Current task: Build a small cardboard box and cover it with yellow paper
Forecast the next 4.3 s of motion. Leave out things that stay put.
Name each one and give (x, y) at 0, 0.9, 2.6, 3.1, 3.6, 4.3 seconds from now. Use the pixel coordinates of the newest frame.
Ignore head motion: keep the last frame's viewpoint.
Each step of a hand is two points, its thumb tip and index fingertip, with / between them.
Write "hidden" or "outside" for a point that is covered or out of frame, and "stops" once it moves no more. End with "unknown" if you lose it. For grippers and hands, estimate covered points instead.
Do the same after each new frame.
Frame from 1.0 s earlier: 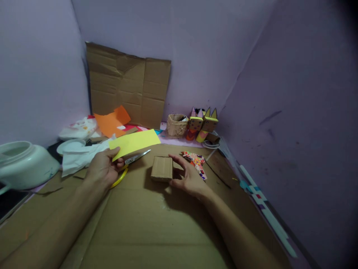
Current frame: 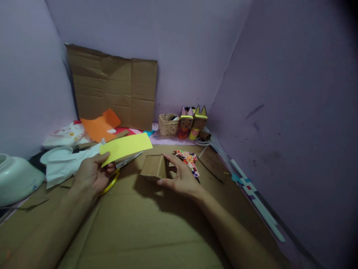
small cardboard box: (153, 167) (162, 171) (155, 171) (155, 171) (154, 172) (157, 170)
red and yellow handled scissors: (118, 167) (118, 167) hidden (118, 168) (105, 173) (117, 169)
right hand: (157, 183)/(160, 154) (161, 184)/(165, 152) (158, 180)/(161, 158) (159, 192)/(163, 154) (159, 188)/(157, 155) (156, 186)/(158, 166)

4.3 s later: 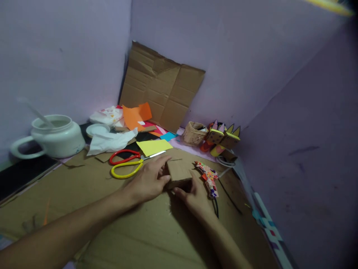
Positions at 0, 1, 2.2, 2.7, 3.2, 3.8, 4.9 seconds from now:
left hand: (167, 176)/(173, 157) (160, 174)/(167, 158) (172, 187)/(173, 163) (162, 160)/(158, 145) (176, 182)/(176, 158) (172, 170)/(173, 163) (161, 177)/(180, 160)
right hand: (175, 188)/(180, 170) (181, 198)/(188, 169) (177, 194)/(181, 167) (178, 194)/(186, 166) (180, 186)/(184, 164) (183, 182)/(185, 165) (190, 189)/(199, 172)

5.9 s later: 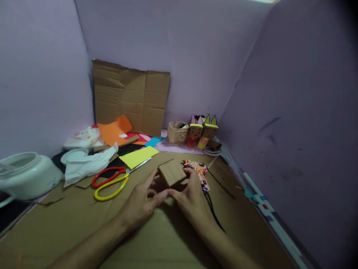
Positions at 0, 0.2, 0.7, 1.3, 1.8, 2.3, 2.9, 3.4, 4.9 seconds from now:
small cardboard box: (172, 174) (156, 177) (164, 179) (165, 182) (165, 186) (163, 181) (162, 182) (163, 180) (167, 182)
left hand: (166, 189)/(163, 168) (163, 188)/(155, 161) (160, 193)/(161, 161) (163, 191)/(159, 163) (162, 186)/(161, 169) (159, 188)/(156, 162) (161, 194)/(158, 166) (148, 188)/(157, 173) (161, 194)/(160, 167)
right hand: (168, 188)/(181, 172) (161, 202)/(165, 183) (170, 193)/(173, 164) (169, 186)/(172, 163) (176, 176)/(171, 168) (173, 183)/(174, 161) (168, 195)/(170, 165) (172, 195)/(176, 176) (167, 197)/(172, 168)

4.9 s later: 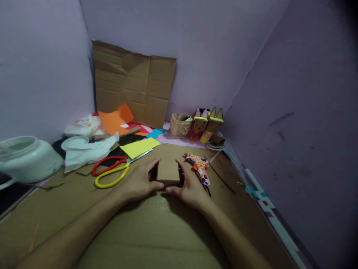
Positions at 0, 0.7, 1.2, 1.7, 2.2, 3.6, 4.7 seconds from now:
yellow paper sheet: (140, 147) (143, 146) (144, 144) (151, 150) (162, 161) (154, 169) (179, 170)
left hand: (161, 185)/(160, 158) (141, 157)/(142, 145) (139, 152)/(138, 155) unknown
right hand: (167, 188)/(173, 160) (178, 177)/(185, 153) (186, 167)/(184, 160) (198, 155)/(189, 154) (184, 165)/(189, 171) (173, 169)/(181, 177) (196, 168)/(202, 172)

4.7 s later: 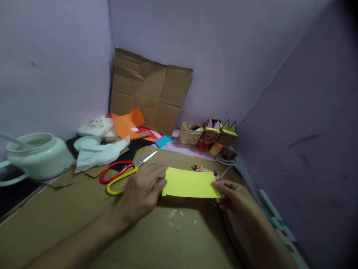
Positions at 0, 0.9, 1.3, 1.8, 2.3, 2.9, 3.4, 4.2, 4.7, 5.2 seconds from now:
small cardboard box: hidden hidden hidden (160, 182) (165, 183) (164, 184) (164, 183) (163, 186) (175, 193) (175, 193)
yellow paper sheet: (191, 184) (187, 185) (185, 185) (167, 179) (170, 182) (177, 190) (177, 178) (172, 170) stops
left hand: (164, 179)/(168, 169) (169, 196)/(179, 184) (170, 197)/(179, 185) (167, 200)/(169, 169) (171, 200)/(173, 168) (165, 198)/(172, 169) (173, 198)/(177, 170) (173, 175)/(173, 173) (174, 175)/(173, 172) (172, 169)/(174, 174)
right hand: (209, 183)/(215, 188) (205, 193)/(206, 184) (210, 181)/(216, 172) (180, 200)/(183, 186) (182, 203)/(181, 181) (199, 196)/(186, 197) (195, 185)/(183, 190) (191, 176)/(179, 182) (187, 183)/(191, 185) (183, 182)/(194, 191)

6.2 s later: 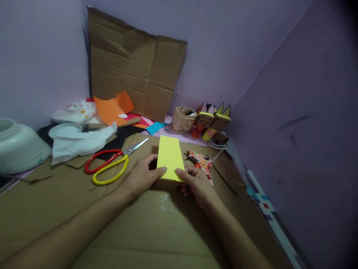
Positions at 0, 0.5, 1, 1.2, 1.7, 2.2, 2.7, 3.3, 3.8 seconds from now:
small cardboard box: (167, 184) (167, 184) (167, 184) (170, 171) (172, 171) (150, 163) (150, 163) (151, 165) (152, 167)
yellow paper sheet: (170, 158) (162, 142) (144, 142) (138, 142) stops
floral patterned glue gun: (201, 161) (201, 161) (202, 162) (201, 159) (212, 147) (194, 168) (188, 175) stops
left hand: (167, 167)/(166, 158) (154, 152)/(150, 151) unknown
right hand: (174, 170)/(184, 178) (194, 157)/(197, 172) (197, 173)/(204, 175) (199, 167)/(203, 168) (217, 156)/(209, 168) (192, 190)/(187, 182) (185, 198)/(183, 192) stops

